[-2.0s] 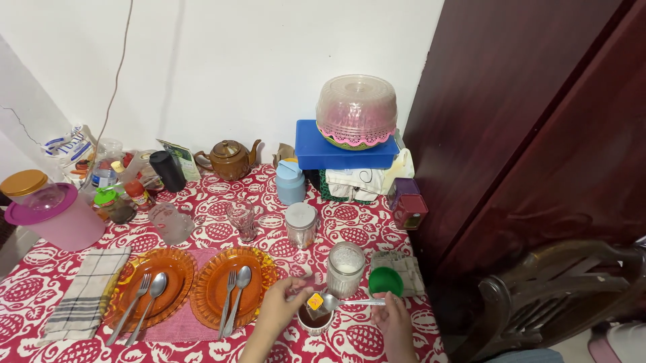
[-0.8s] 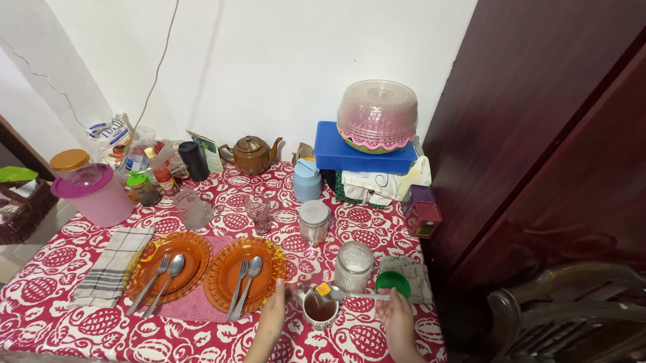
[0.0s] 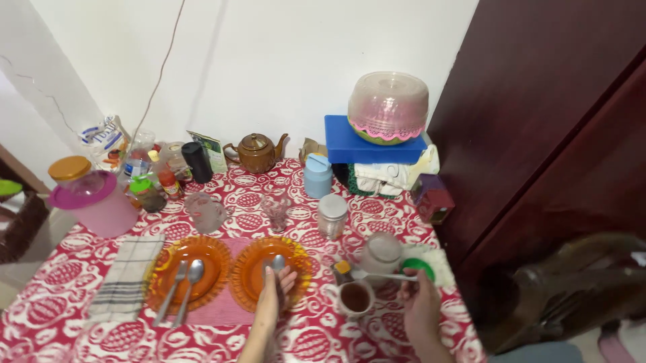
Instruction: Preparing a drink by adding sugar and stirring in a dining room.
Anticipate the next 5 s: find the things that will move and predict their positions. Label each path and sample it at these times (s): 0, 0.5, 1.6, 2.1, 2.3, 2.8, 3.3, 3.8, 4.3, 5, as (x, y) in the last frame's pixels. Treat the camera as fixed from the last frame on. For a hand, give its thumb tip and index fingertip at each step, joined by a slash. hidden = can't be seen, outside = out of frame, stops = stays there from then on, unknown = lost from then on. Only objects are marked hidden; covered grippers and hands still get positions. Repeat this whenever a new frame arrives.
long metal teaspoon: (378, 275) (365, 298) outside hidden hidden hidden hidden hidden hidden hidden
tea bag with yellow tag: (343, 271) (341, 279) outside hidden hidden hidden hidden hidden hidden hidden
left hand: (266, 270)/(288, 269) (230, 258)/(259, 260) outside unknown
right hand: (423, 270)/(407, 271) (413, 319)/(397, 311) outside unknown

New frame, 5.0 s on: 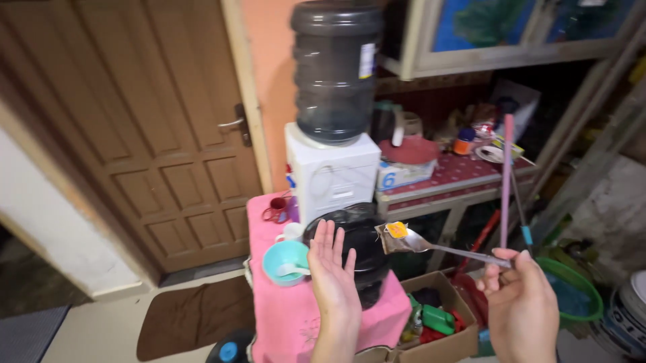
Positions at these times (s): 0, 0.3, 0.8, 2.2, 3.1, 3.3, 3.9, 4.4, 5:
long metal teaspoon: (449, 250) (560, 248) outside outside (577, 275) (577, 278) (592, 274) (591, 262) outside
tea bag with yellow tag: (394, 236) (489, 231) outside (629, 224) (553, 274) (558, 300) hidden hidden hidden
small white paper scrap: hidden hidden hidden hidden hidden (544, 299) (570, 260) hidden hidden
left hand: (308, 244)/(321, 222) (419, 245)/(420, 223) (618, 256)/(592, 235) (624, 224)/(608, 223) (552, 298)/(544, 296) (551, 311)/(543, 309) (555, 293)/(547, 290) (534, 264)/(528, 261) (533, 236)/(523, 229)
right hand: (527, 254)/(499, 253) outside/(615, 256) outside outside (593, 280)/(585, 275) (587, 280)/(581, 275) (609, 276)/(598, 273) (627, 267)/(611, 265) outside

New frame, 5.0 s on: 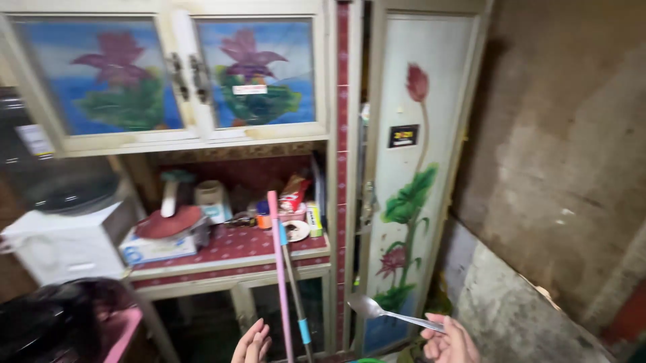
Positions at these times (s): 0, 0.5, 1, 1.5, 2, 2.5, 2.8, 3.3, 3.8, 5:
long metal teaspoon: (397, 316) (291, 315) (116, 330) outside outside outside outside hidden hidden hidden
left hand: (256, 336)/(258, 324) outside outside outside outside unknown
right hand: (450, 320)/(432, 318) (344, 299)/(328, 301) (171, 301)/(160, 307) outside outside outside outside unknown

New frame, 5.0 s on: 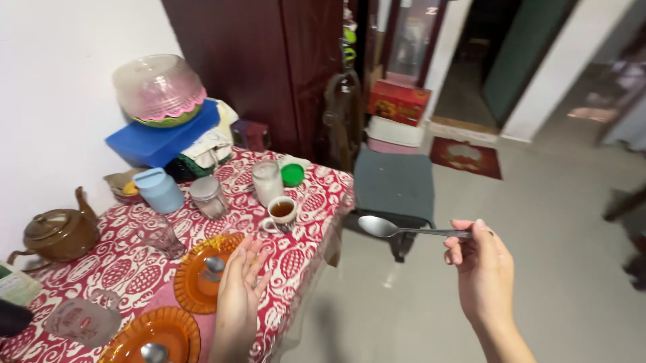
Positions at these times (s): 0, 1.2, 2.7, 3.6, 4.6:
long metal teaspoon: (414, 231) (293, 150) (274, 180) (277, 163) (288, 195)
white patterned mug of tea: (282, 214) (282, 214) (286, 228) (286, 222) (290, 218)
left hand: (238, 252)/(249, 238) (224, 206)/(224, 203) (285, 262)/(272, 261) (284, 254)/(278, 260) (303, 272)/(293, 274)
right hand: (482, 224)/(455, 224) (316, 134)/(309, 139) (274, 162)/(272, 169) (287, 139)/(286, 148) (296, 172)/(293, 180)

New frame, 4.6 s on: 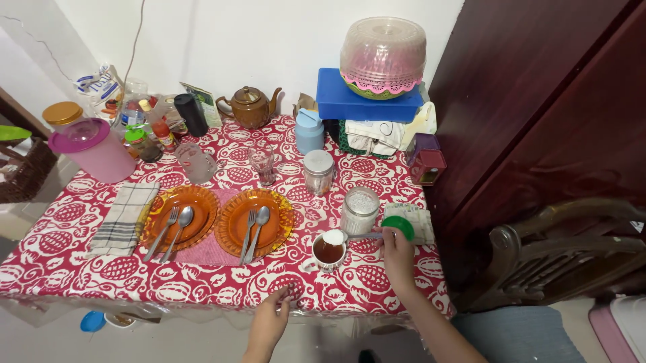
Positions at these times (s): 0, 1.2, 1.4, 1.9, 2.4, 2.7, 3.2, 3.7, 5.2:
long metal teaspoon: (353, 237) (351, 237) (351, 237) (351, 238) (348, 238) (374, 206) (366, 208) (368, 212) (381, 203)
left hand: (288, 298)/(286, 288) (291, 288)/(288, 278) (291, 289)/(289, 279) (293, 289)/(290, 279) (291, 290)/(290, 280) (287, 288)/(285, 279) (276, 294)/(272, 284) (279, 293)/(277, 283) (296, 282)/(293, 273)
right hand: (386, 230)/(377, 232) (377, 230)/(369, 229) (372, 233)/(366, 230) (370, 238)/(363, 234) (372, 233)/(365, 230) (412, 202)/(398, 203) (373, 201)/(370, 198) (369, 204)/(370, 204) (421, 198)/(409, 200)

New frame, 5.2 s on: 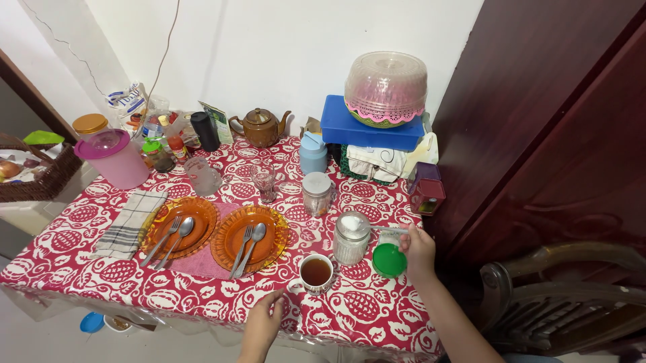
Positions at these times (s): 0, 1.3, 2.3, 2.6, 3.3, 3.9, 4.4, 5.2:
long metal teaspoon: (373, 227) (341, 249) (312, 266) (328, 265) (325, 266) hidden hidden (316, 268)
left hand: (281, 299)/(280, 290) (277, 305)/(276, 296) (262, 310)/(261, 301) (266, 308)/(265, 299) (271, 306)/(271, 298) (272, 308)/(272, 299) (275, 304)/(275, 296) (274, 302)/(274, 294)
right hand: (413, 225)/(401, 226) (370, 245)/(363, 242) (312, 262)/(310, 260) (326, 256)/(329, 256) (323, 257)/(325, 257) (316, 257)/(316, 257) stops

